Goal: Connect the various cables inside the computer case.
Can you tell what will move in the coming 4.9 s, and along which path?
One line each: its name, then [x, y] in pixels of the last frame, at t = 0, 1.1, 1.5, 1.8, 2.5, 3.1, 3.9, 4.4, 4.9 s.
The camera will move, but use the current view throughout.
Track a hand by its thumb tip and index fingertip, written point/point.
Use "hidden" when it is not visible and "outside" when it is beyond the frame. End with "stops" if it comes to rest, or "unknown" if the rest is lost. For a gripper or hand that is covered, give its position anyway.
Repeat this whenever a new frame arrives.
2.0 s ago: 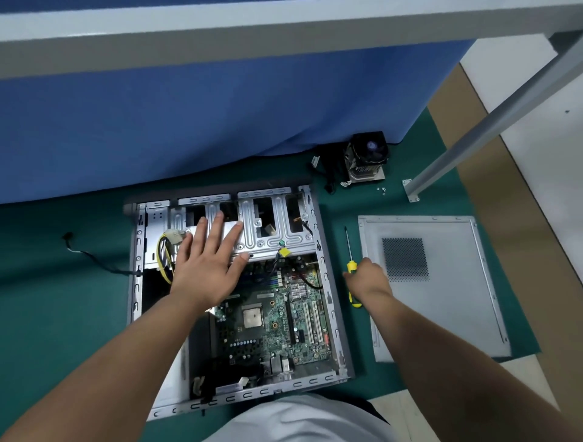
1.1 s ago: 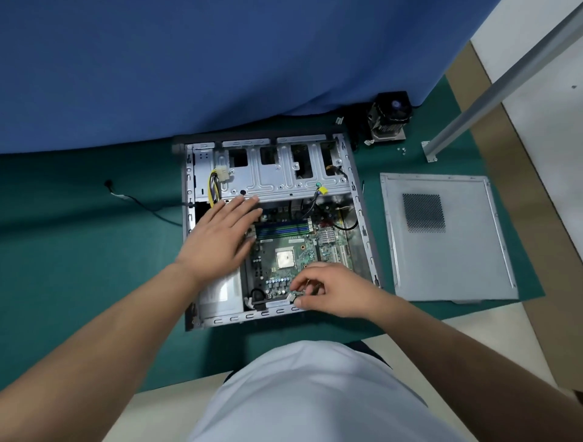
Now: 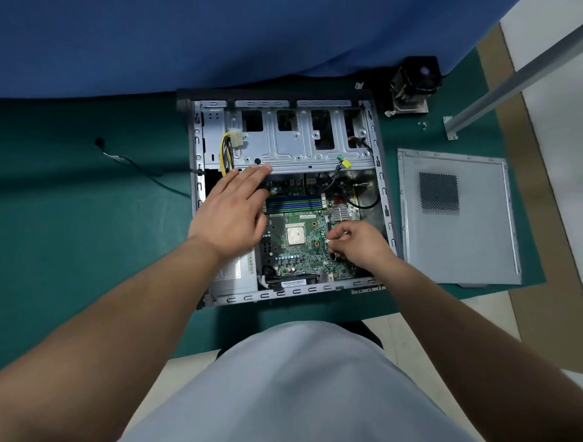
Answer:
thin fan cable with white plug: [329, 243] [325, 261] [324, 260] [324, 260] [326, 262] [325, 262] hidden hidden hidden
left hand: [263, 209]/[263, 194] [262, 211]/[260, 199] [261, 211]/[259, 202] [262, 211]/[258, 205] [263, 211]/[259, 207] [264, 211]/[258, 210] [246, 189]/[245, 159] [244, 183]/[241, 153] [275, 182]/[277, 159]
right hand: [330, 243]/[328, 238] [336, 256]/[336, 262] [332, 253]/[334, 260] [332, 251]/[333, 259] [331, 255]/[334, 260] [332, 253]/[331, 259] [363, 188]/[375, 156] [350, 177]/[359, 163] [334, 156]/[338, 154]

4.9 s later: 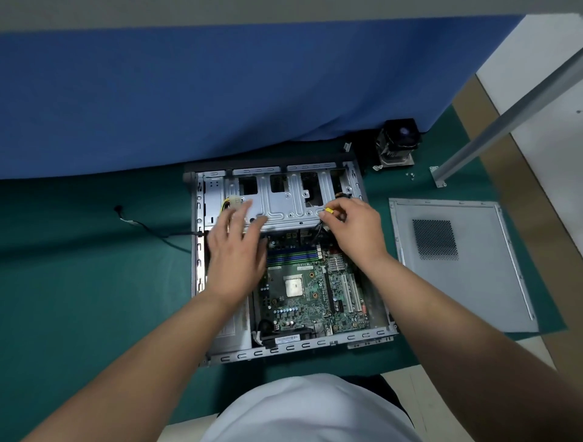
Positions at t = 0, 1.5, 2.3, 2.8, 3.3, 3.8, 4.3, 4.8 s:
black cable with yellow plug: [329, 211] [312, 210] [339, 232] [355, 244] stops
black cable with green plug: hidden [328, 212] [307, 216] [273, 263] hidden hidden hidden hidden
left hand: [267, 239]/[268, 218] [315, 211]/[310, 211] [230, 238]/[235, 218] [224, 247]/[226, 213] [222, 248]/[227, 212] [215, 248]/[225, 211] stops
right hand: [322, 212]/[325, 210] [329, 215]/[336, 227] [309, 222]/[314, 216] [272, 263]/[270, 259] [272, 244]/[280, 254] [263, 239]/[264, 236] [261, 239]/[263, 237] [259, 244]/[258, 240]

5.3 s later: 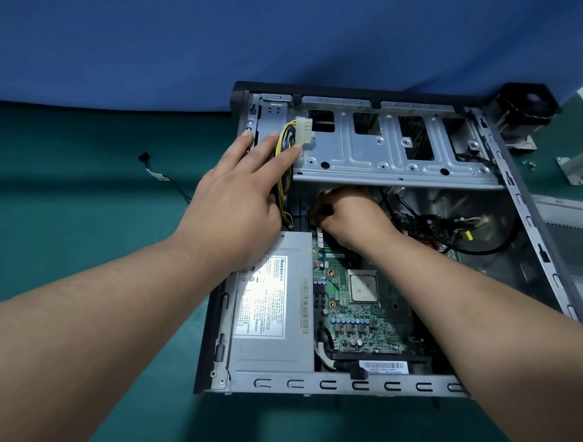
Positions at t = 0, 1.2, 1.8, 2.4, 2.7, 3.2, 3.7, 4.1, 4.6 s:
black cable with orange plug: [460, 157] [460, 157] [459, 158] [463, 159] [466, 159] [470, 160] [459, 160] [503, 141] [480, 192]
left hand: [263, 194]/[292, 136] [262, 195]/[294, 137] [266, 197]/[294, 143] [265, 199]/[293, 144] [266, 201]/[294, 145] [265, 203]/[293, 148] [276, 197]/[294, 151] [281, 212]/[319, 146] [508, 201]/[508, 199]
right hand: [316, 217]/[310, 215] [316, 219]/[316, 217] [498, 149]/[485, 149] [491, 158]/[495, 158] [475, 160]/[474, 156] [480, 164]/[485, 184] [482, 165]/[474, 174] [523, 168]/[518, 167] [481, 230]/[492, 235]

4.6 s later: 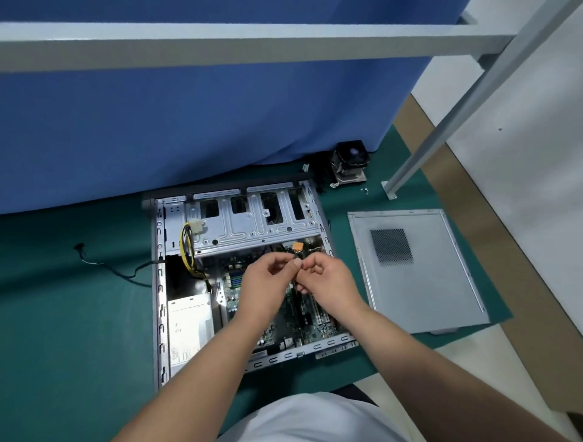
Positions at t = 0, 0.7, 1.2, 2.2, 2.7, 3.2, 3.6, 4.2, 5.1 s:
black cable with orange plug: [298, 247] [294, 278] [297, 274] [292, 275] [295, 274] [298, 285] [310, 297] [329, 306] [333, 318]
left hand: [298, 260]/[298, 259] [293, 283]/[294, 282] [293, 273]/[296, 271] [289, 277]/[288, 276] [292, 277]/[290, 274] [295, 287]/[295, 284] [309, 297]/[305, 293] [327, 307]/[327, 306] [327, 321]/[329, 318]
right hand: [294, 272]/[298, 275] [295, 274]/[297, 276] [301, 271]/[297, 267] [294, 282]/[292, 274] [297, 277]/[296, 280] [308, 274]/[308, 267] [289, 228]/[283, 204] [275, 221]/[269, 197] [275, 220]/[271, 201]

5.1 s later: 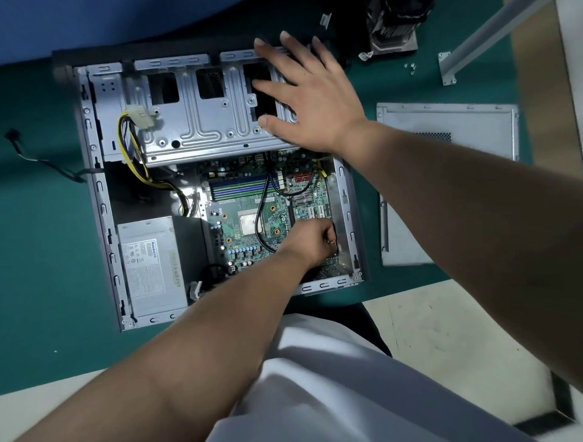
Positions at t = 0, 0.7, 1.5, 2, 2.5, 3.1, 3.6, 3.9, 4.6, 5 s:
black cable with yellow plug: [323, 173] [323, 173] [323, 173] [323, 173] [323, 173] [323, 173] [324, 176] [319, 183] [315, 183] [319, 179]
left hand: [326, 248]/[329, 245] [328, 249]/[330, 245] [333, 245]/[332, 236] [328, 242]/[334, 229] [325, 242]/[337, 226] [304, 201]/[308, 196] [322, 173]/[317, 177] [319, 179]/[312, 181] [315, 183]/[311, 180] [316, 174]/[312, 174]
right hand: [264, 114]/[261, 80] [264, 114]/[262, 78] [265, 114]/[264, 82] [264, 113]/[263, 81] [265, 113]/[264, 82] [264, 113]/[264, 84] [265, 112]/[263, 51] stops

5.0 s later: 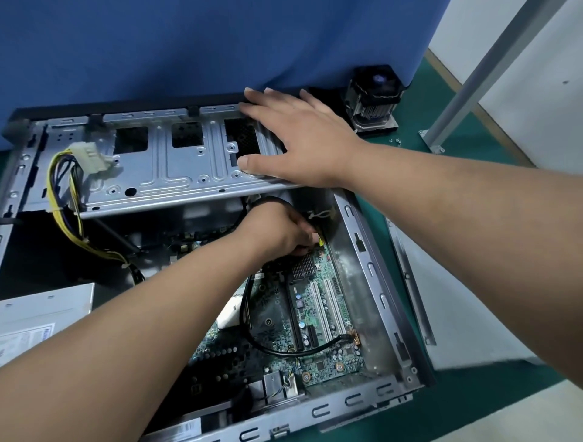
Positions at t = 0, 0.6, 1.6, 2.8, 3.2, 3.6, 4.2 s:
left hand: [315, 237]/[311, 238] [321, 232]/[319, 232] [321, 233]/[315, 234] [322, 235]/[314, 237] [322, 235]/[317, 235] [274, 248]/[326, 226] [302, 249]/[334, 215]

